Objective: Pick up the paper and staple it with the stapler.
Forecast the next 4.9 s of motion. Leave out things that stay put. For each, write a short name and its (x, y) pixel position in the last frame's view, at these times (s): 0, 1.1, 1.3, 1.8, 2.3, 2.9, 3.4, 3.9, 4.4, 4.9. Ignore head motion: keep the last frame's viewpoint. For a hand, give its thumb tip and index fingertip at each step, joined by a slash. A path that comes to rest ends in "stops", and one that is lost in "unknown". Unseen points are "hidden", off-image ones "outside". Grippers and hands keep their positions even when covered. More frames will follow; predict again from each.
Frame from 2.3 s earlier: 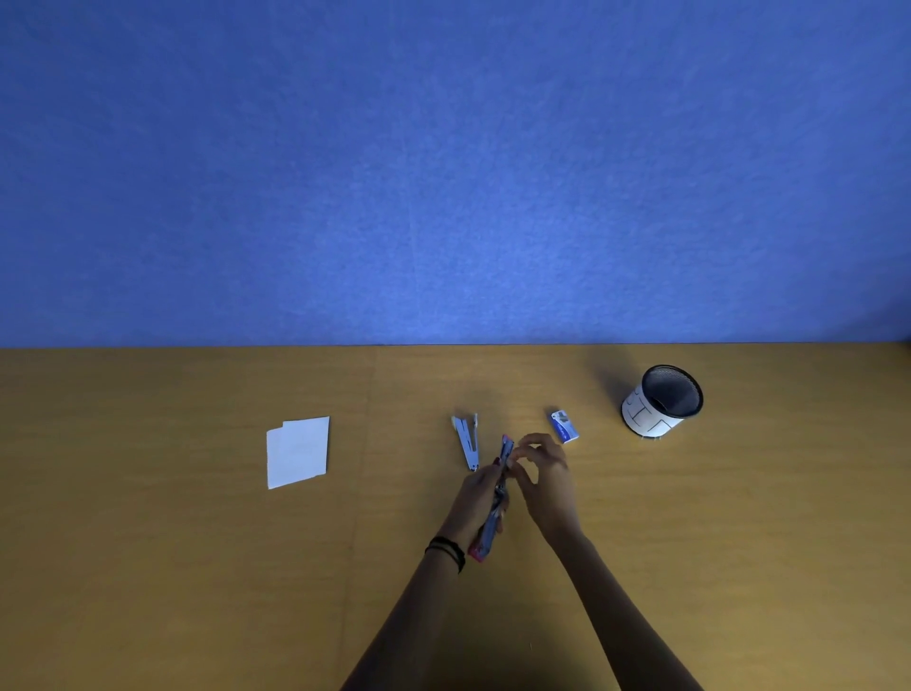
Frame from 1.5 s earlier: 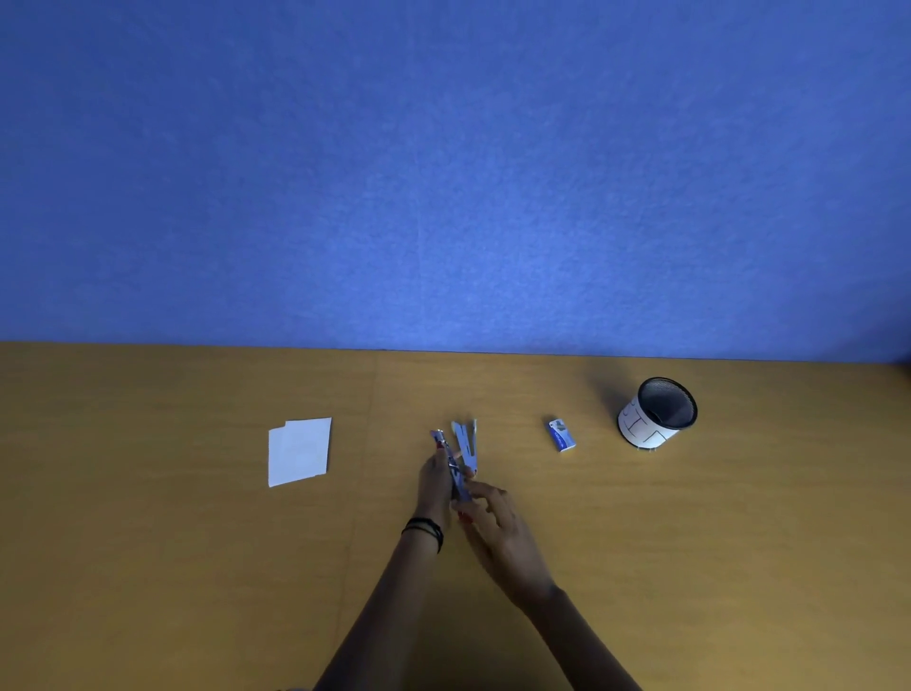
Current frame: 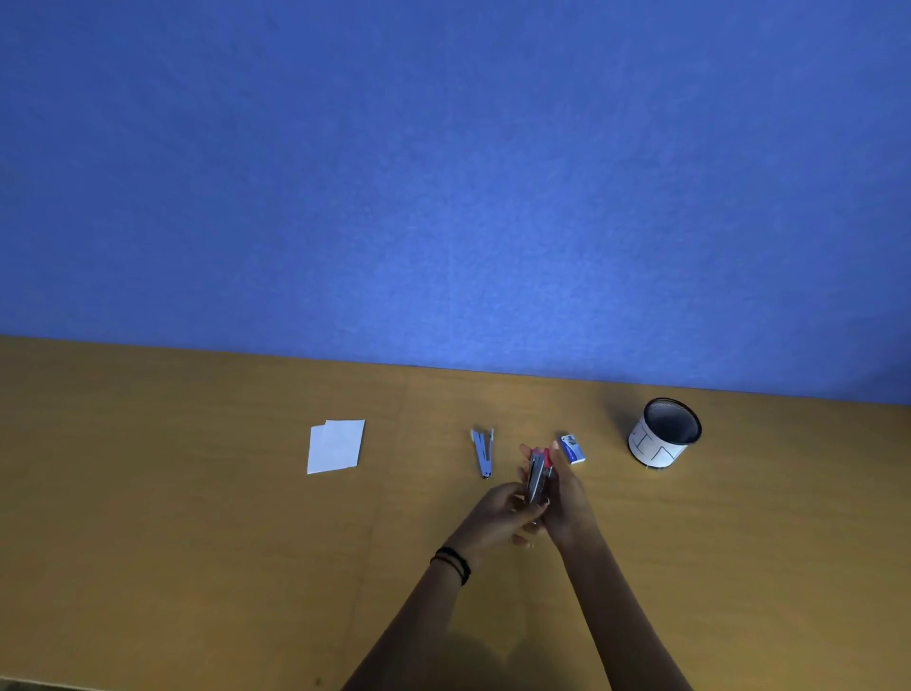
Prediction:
metal stapler with pink tips: (538, 476) (442, 467) (438, 469) (450, 466) (456, 466) (463, 472) (495, 483) (526, 483) (526, 482) (515, 481)
small white paper sheet: (342, 445) (342, 445) (342, 445) (342, 445) (343, 440) (375, 432) (435, 441) (474, 452) (488, 445) (485, 440)
left hand: (546, 502)/(545, 500) (450, 484)/(441, 493) (442, 483)/(440, 492) (375, 446)/(369, 449) (348, 443)/(317, 439) (371, 427)/(372, 436) (427, 446)/(428, 438) (457, 460)/(477, 456) (472, 450)/(486, 445) (472, 454)/(481, 438)
right hand: (549, 442)/(520, 453) (445, 440)/(438, 449) (439, 439)/(429, 450) (452, 438)/(447, 442) (456, 437)/(448, 449) (461, 438)/(451, 452) (494, 444)/(479, 457) (523, 437)/(513, 453) (530, 441)/(506, 454) (516, 440)/(488, 456)

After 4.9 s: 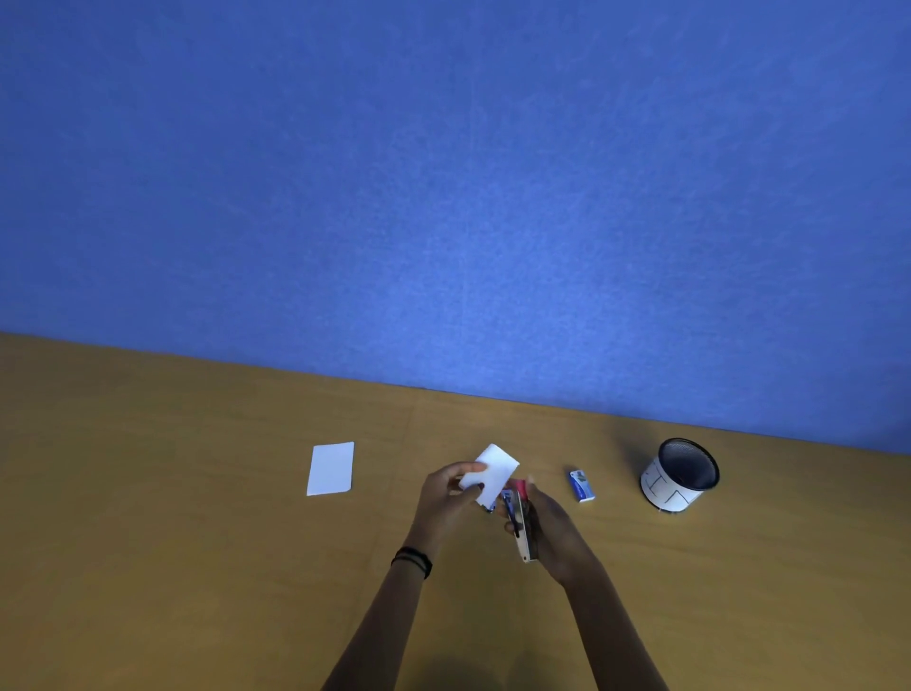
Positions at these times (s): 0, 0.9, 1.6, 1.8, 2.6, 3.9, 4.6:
metal stapler with pink tips: (521, 520) (510, 518) (512, 524) (508, 521) (498, 517) (425, 478) (426, 483)
small white paper sheet: (491, 474) (494, 492) (498, 494) (494, 490) (461, 477) (387, 470) (408, 451)
left hand: (477, 489)/(487, 472) (479, 499)/(497, 482) (487, 501)/(489, 478) (476, 493)/(479, 478) (440, 479)/(446, 462) (374, 474)/(373, 459) (398, 457)/(392, 442)
right hand: (524, 476)/(493, 492) (501, 475)/(484, 483) (503, 480)/(511, 477) (509, 480)/(491, 489) (494, 484)/(485, 485) (425, 452)/(435, 455) (422, 442)/(421, 443)

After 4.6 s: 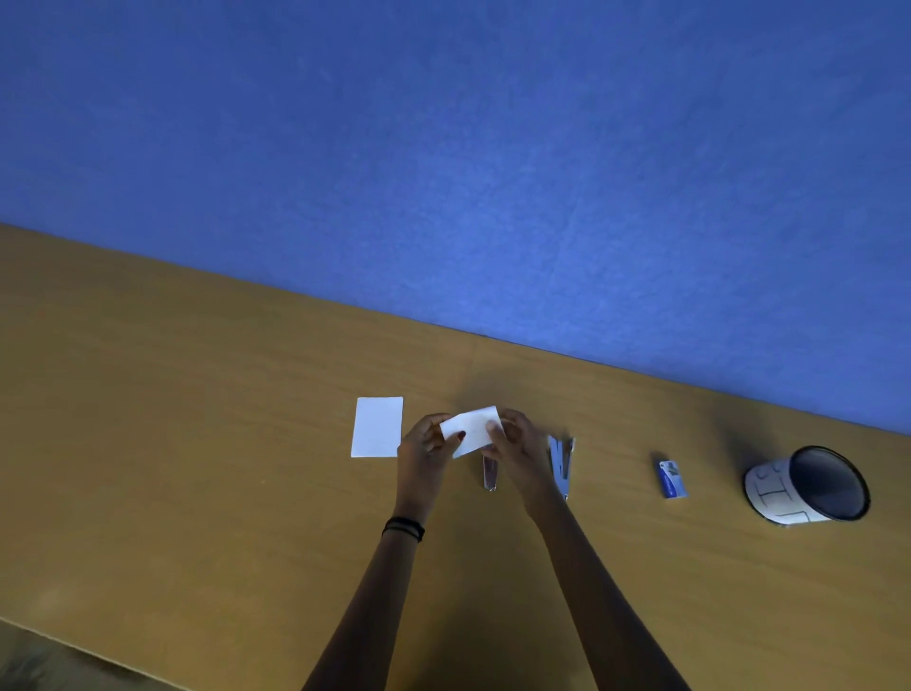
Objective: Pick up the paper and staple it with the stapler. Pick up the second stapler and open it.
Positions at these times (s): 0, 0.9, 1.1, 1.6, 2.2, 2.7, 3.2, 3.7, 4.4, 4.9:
small white paper sheet: (473, 430) (513, 435) (518, 438) (518, 451) (528, 452) (555, 469) (637, 481) (699, 517) hidden hidden
left hand: (459, 436)/(455, 421) (491, 440)/(494, 434) (495, 440)/(499, 433) (487, 445)/(502, 436) (494, 446)/(510, 437) (525, 457)/(537, 450) (598, 471)/(604, 483) (691, 513)/(688, 517) (719, 535)/(730, 495) (523, 483)/(532, 449)
right hand: (491, 422)/(488, 420) (520, 440)/(510, 436) (522, 439)/(513, 436) (553, 461)/(537, 451) (557, 466)/(547, 448) (571, 482)/(568, 475) (647, 484)/(641, 483) (709, 519)/(692, 479) (753, 495)/(750, 538) (897, 467)/(858, 509)

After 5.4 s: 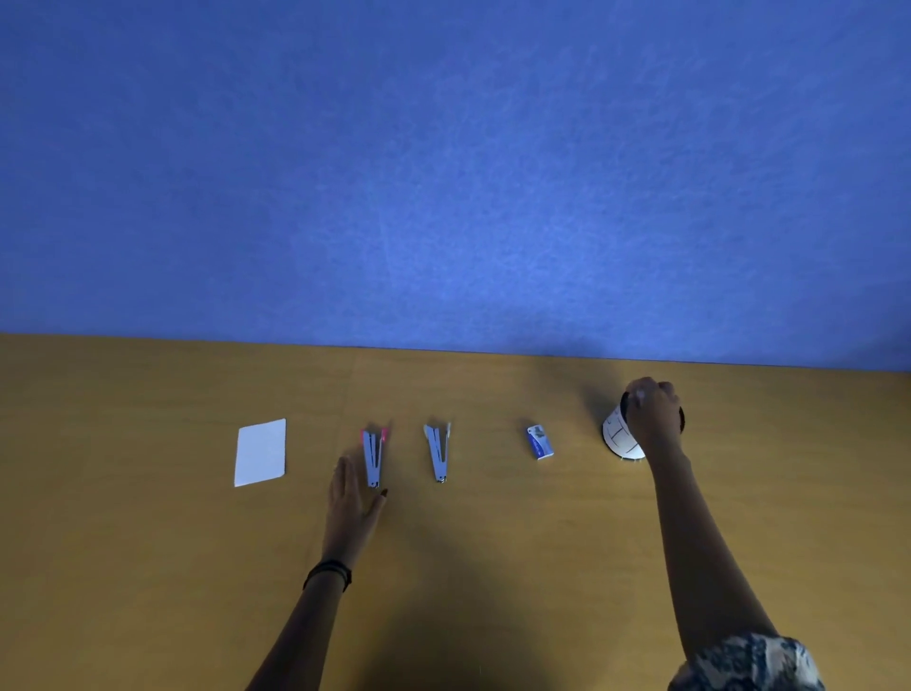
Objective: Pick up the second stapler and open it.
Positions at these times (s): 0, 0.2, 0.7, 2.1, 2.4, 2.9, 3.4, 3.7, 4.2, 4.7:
metal stapler with white tips: (438, 452) (438, 452) (438, 452) (430, 514) (427, 493) (437, 498) (437, 504) (438, 511) (443, 521) (447, 521)
left hand: (385, 492)/(348, 455) (396, 505)/(349, 459) (397, 518)/(351, 458) (363, 492)/(341, 451) (413, 469)/(409, 455) (415, 467)/(423, 465) (431, 472)/(437, 465) (433, 477)/(441, 469) (437, 488)/(446, 482) (438, 488)/(448, 484)
right hand: (642, 398)/(635, 392) (644, 404)/(637, 400) (623, 403)/(625, 376) (425, 503)/(427, 481) (417, 477)/(426, 451) (424, 489)/(434, 457) (444, 489)/(443, 494) (445, 490)/(443, 496) (449, 505)/(446, 508) (452, 507)/(450, 511)

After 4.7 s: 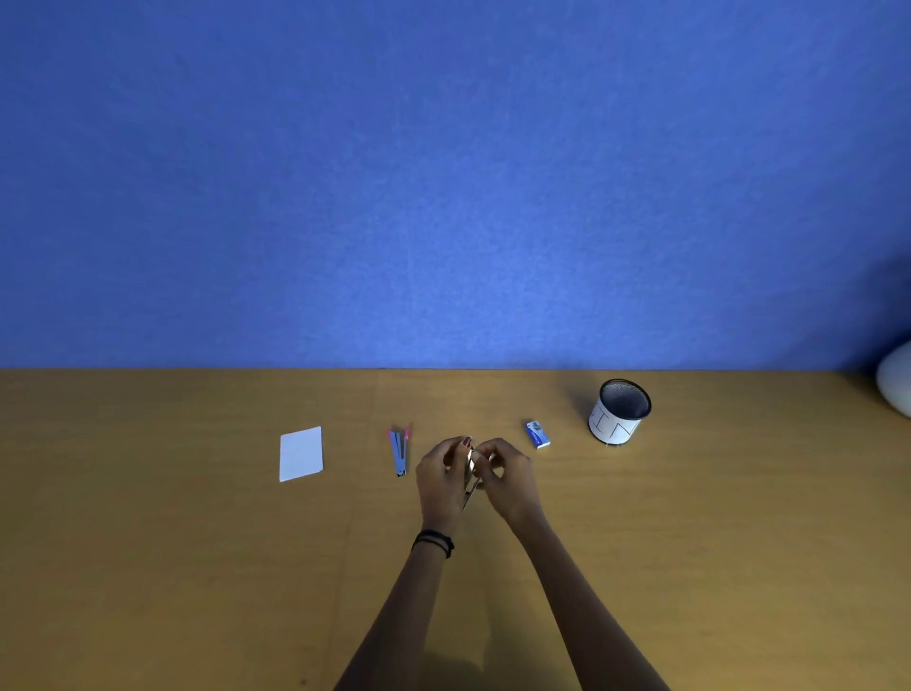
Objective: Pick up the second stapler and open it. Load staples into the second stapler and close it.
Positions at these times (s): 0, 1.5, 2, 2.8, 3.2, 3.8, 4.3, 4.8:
metal stapler with white tips: (471, 472) (440, 476) (470, 435) (470, 451) (469, 449) (470, 457) (466, 453) (464, 450)
left hand: (465, 442)/(471, 442) (414, 429)/(428, 430) (422, 429)/(435, 426) (470, 425)/(491, 449) (472, 436)/(479, 450) (469, 437)/(481, 457) (463, 433)/(477, 450) (460, 428)/(472, 442)
right hand: (475, 456)/(474, 460) (472, 455)/(471, 455) (522, 412)/(518, 409) (490, 396)/(482, 385) (481, 402)/(477, 383) (479, 423)/(492, 411) (473, 416)/(476, 413) (466, 432)/(466, 432)

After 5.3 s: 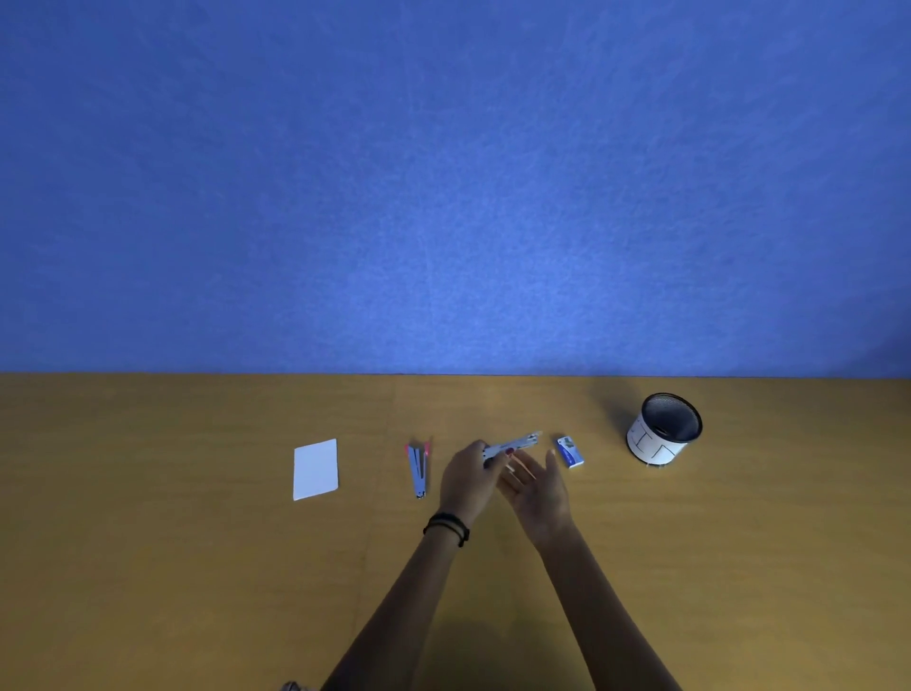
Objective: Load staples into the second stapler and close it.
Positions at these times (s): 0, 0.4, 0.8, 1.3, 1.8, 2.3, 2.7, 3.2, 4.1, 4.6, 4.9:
metal stapler with white tips: (498, 450) (528, 460) (528, 452) (531, 459) (534, 477) (537, 475) (535, 471) (513, 477) stops
left hand: (505, 449)/(495, 463) (525, 455)/(508, 449) (525, 474)/(510, 461) (530, 461)/(511, 451) (519, 495)/(531, 466) (531, 471)/(530, 465) (531, 471)/(542, 458) (518, 474)/(535, 470) (508, 463)/(523, 471) stops
right hand: (546, 449)/(510, 452) (556, 460)/(515, 456) (565, 462)/(525, 454) (554, 473)/(517, 466) (550, 465)/(519, 463) (561, 474)/(530, 471) (568, 471)/(518, 454) (560, 469)/(515, 459) (531, 456)/(535, 449) (522, 462)/(525, 455) (522, 462)/(522, 457)

